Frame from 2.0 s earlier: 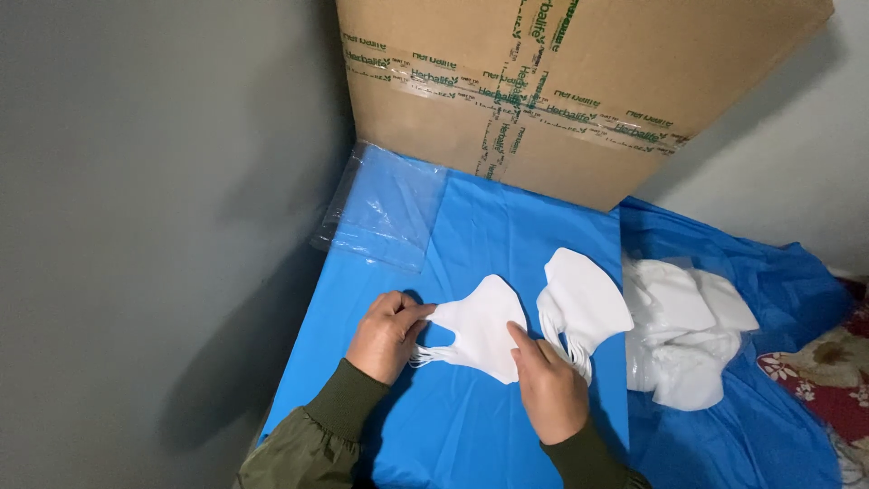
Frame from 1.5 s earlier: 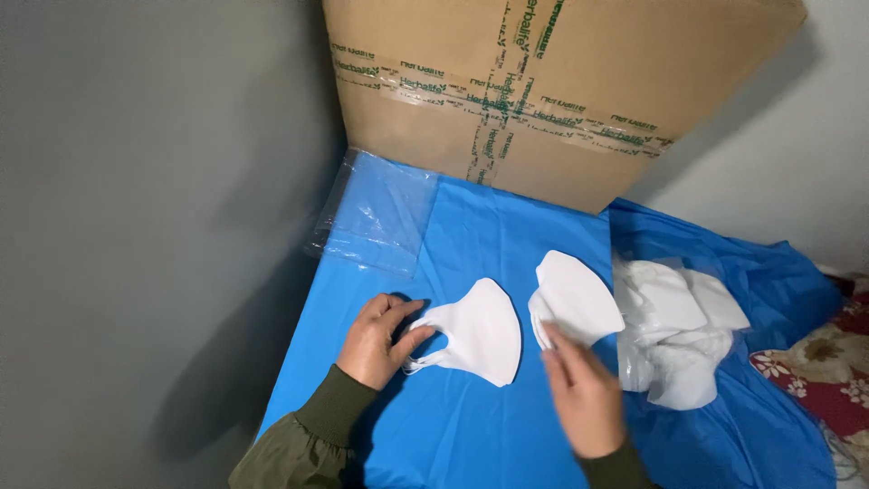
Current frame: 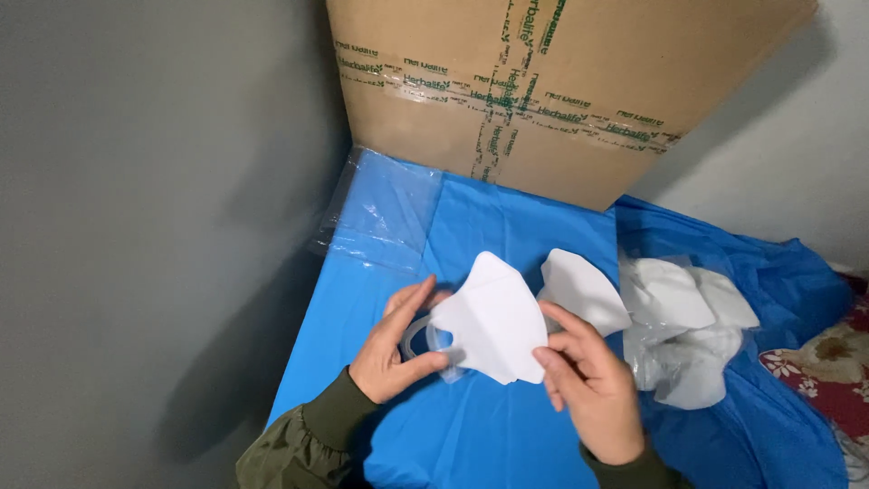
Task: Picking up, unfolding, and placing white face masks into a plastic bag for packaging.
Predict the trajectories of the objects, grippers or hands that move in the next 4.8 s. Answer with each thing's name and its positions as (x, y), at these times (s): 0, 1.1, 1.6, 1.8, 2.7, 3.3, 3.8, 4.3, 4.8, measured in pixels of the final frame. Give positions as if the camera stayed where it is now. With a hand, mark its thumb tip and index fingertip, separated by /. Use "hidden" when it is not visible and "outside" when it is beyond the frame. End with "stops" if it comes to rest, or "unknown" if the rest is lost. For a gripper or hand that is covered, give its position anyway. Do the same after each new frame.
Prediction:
white face mask: (497, 318) (480, 329) (482, 331) (482, 331) (482, 331) hidden hidden hidden hidden
white face mask: (587, 292) (587, 292) (587, 292) (579, 296) (569, 303) (483, 329) stops
left hand: (444, 362)/(431, 281) (416, 322)/(428, 307) (435, 327)/(427, 303) (432, 323)/(425, 303) (438, 335)/(438, 293) (425, 321)/(433, 299) (416, 323)/(429, 305) (439, 328)/(426, 301) (437, 326)/(432, 304)
right hand: (538, 356)/(544, 305) (513, 359)/(511, 328) (604, 321)/(619, 295) (590, 309)/(623, 277) (604, 329)/(614, 310) (517, 356)/(521, 317) (512, 354)/(510, 325) (591, 317)/(608, 287) (587, 312)/(619, 275)

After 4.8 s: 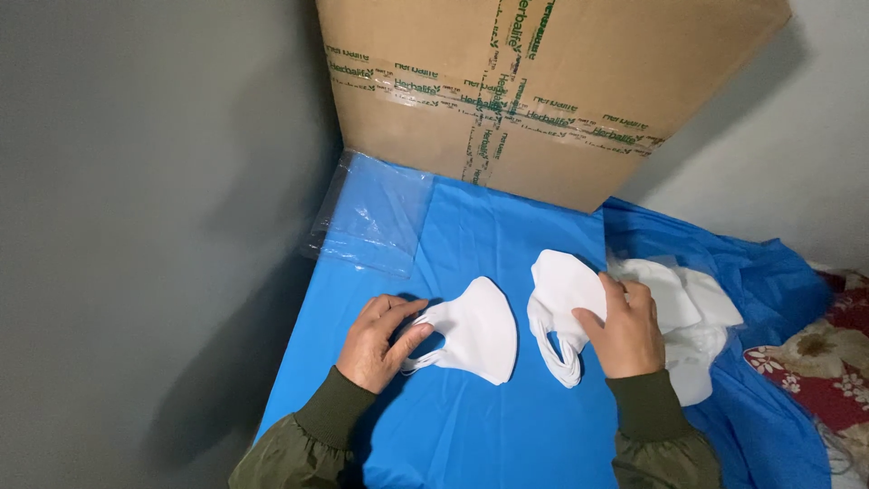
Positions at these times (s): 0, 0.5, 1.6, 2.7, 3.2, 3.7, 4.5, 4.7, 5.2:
white face mask: (570, 293) (548, 306) (474, 329) (475, 330) (475, 330) hidden hidden hidden hidden
white face mask: hidden (575, 287) (575, 287) (570, 292) (566, 299) (468, 320) (485, 317) (481, 324) (476, 327)
right hand: (578, 312)/(607, 275) (581, 335)/(582, 302) (505, 357)/(502, 323) (576, 315)/(604, 276) (605, 320)/(604, 300) (521, 351)/(527, 305) (511, 342)/(533, 294) (505, 348)/(516, 307) (500, 353)/(504, 320)

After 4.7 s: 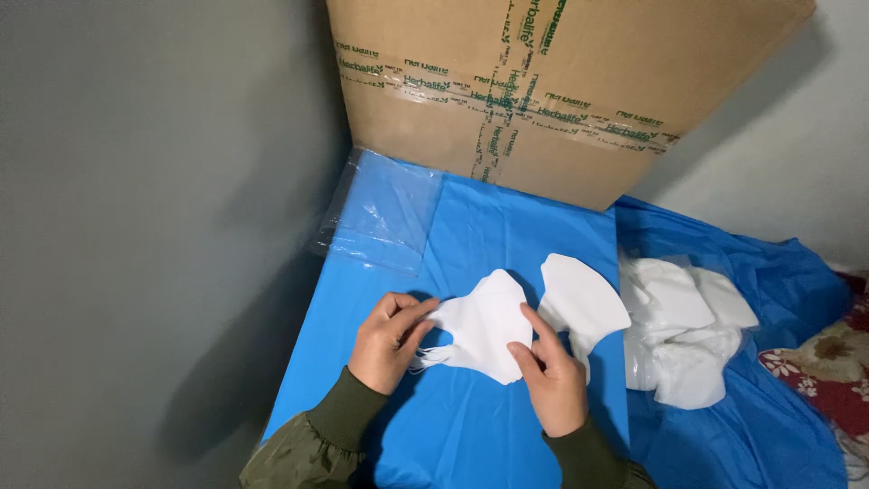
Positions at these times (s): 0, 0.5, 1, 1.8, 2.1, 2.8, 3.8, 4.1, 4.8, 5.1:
white face mask: (584, 299) (584, 299) (584, 299) (579, 300) (549, 311) (485, 325) stops
white face mask: hidden hidden hidden hidden (589, 295) (589, 295) (589, 295) (579, 297) (577, 297) (565, 310)
left hand: (429, 324)/(434, 299) (424, 323)/(433, 304) (431, 329)/(424, 293) (431, 325)/(427, 293) (437, 343)/(434, 286) (427, 325)/(429, 297) (435, 327)/(428, 303) (434, 324)/(426, 303) (436, 322)/(431, 302) (438, 336)/(438, 300)
right hand: (514, 349)/(525, 307) (509, 353)/(512, 320) (596, 320)/(609, 288) (612, 307)/(617, 299) (582, 337)/(579, 314) (517, 350)/(522, 307) (594, 311)/(613, 281) (582, 316)/(610, 276) (586, 315)/(610, 288) (608, 327)/(609, 311)

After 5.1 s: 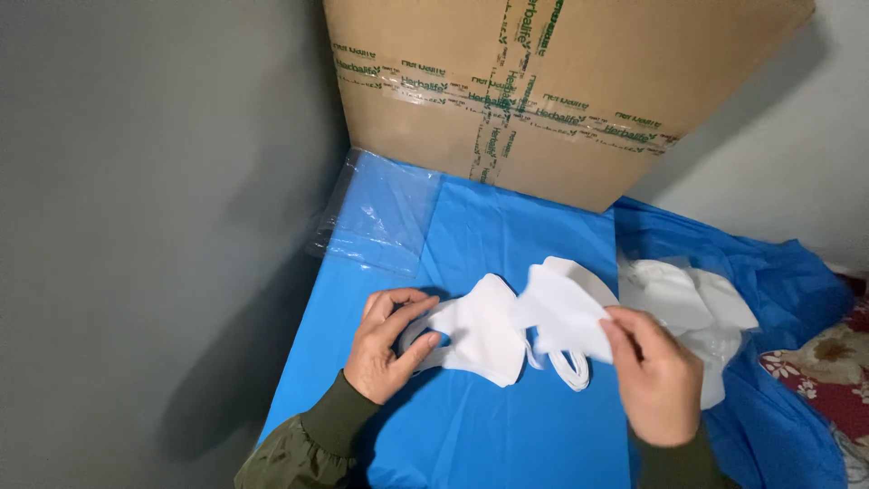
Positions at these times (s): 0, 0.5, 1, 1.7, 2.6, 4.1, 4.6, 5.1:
white face mask: (563, 312) (493, 321) (486, 326) (485, 329) (483, 329) hidden hidden hidden
white face mask: (587, 280) (587, 280) (587, 280) (587, 280) (577, 300) (484, 327) stops
left hand: (437, 337)/(437, 301) (423, 322)/(423, 286) (431, 336)/(433, 300) (426, 330)/(427, 300) (435, 328)/(428, 296) (417, 329)/(430, 307) (429, 328)/(424, 297) (432, 324)/(432, 303)
right hand: (608, 329)/(609, 313) (529, 347)/(543, 302) (519, 347)/(522, 312) (530, 350)/(531, 318) (595, 317)/(608, 299) (515, 348)/(512, 320) (584, 323)/(601, 282) (588, 320)/(615, 287)

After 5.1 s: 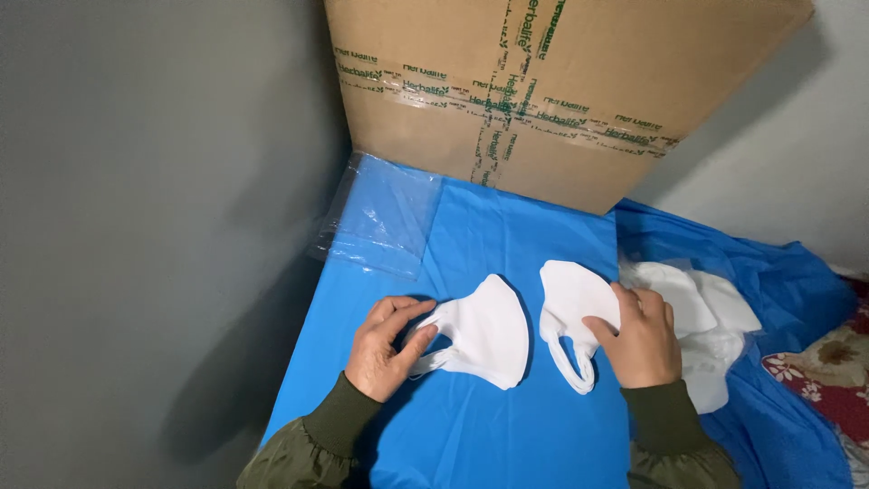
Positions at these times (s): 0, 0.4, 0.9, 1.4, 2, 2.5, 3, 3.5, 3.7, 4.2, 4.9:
white face mask: (578, 302) (582, 313) (498, 320) (491, 327) (485, 328) (487, 328) (487, 328) hidden hidden hidden hidden
white face mask: hidden hidden (583, 303) (583, 303) (583, 303) (583, 303) (574, 302) (515, 329) (495, 322) (488, 327) (489, 328)
left hand: (434, 325)/(434, 304) (437, 337)/(439, 303) (422, 323)/(426, 290) (428, 328)/(433, 301) (422, 330)/(438, 307) (434, 325)/(432, 299) (433, 325)/(433, 303) (438, 377)/(428, 285) (439, 343)/(429, 288) (428, 332)/(433, 302) (422, 333)/(443, 310)
right hand: (589, 321)/(617, 288) (623, 336)/(624, 326) (538, 352)/(547, 305) (526, 351)/(532, 313) (522, 356)/(518, 323) (585, 319)/(619, 276) (591, 314)/(604, 296) (563, 353)/(564, 320) (530, 348)/(538, 303) (522, 348)/(526, 310) (530, 347)/(527, 317)

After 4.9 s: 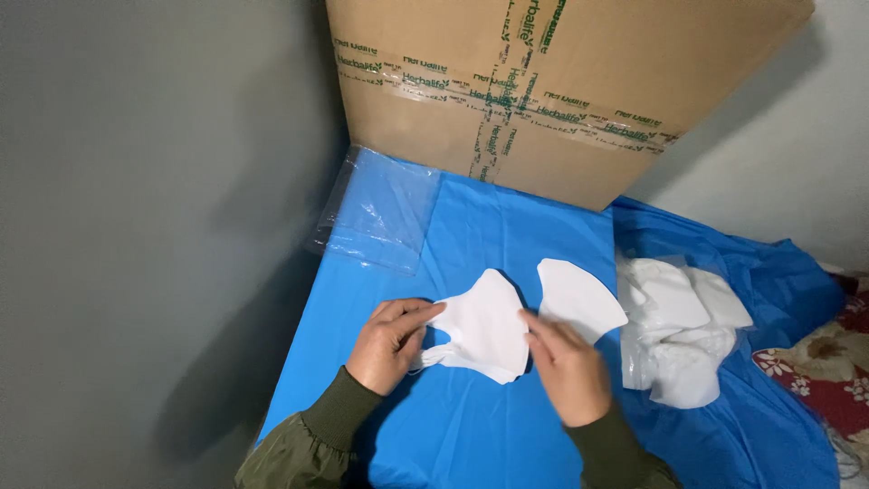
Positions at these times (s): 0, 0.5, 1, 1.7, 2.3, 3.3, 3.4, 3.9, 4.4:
white face mask: (580, 300) (576, 298) (577, 298) (501, 309) (491, 318) stops
white face mask: hidden hidden hidden (579, 299) (579, 299) (579, 299) (579, 299) (573, 299) (547, 309)
left hand: (419, 329)/(440, 305) (427, 326)/(431, 295) (429, 325)/(434, 299) (422, 319)/(421, 284) (437, 333)/(434, 294) (431, 325)/(429, 293) (431, 323)/(428, 293) (428, 320)/(428, 294) (431, 342)/(434, 288)
right hand: (527, 342)/(524, 312) (583, 319)/(617, 280) (614, 310)/(620, 302) (540, 340)/(545, 296) (523, 348)/(528, 310) (590, 315)/(612, 278) (588, 316)/(618, 277) (593, 314)/(608, 291) (574, 343)/(575, 315)

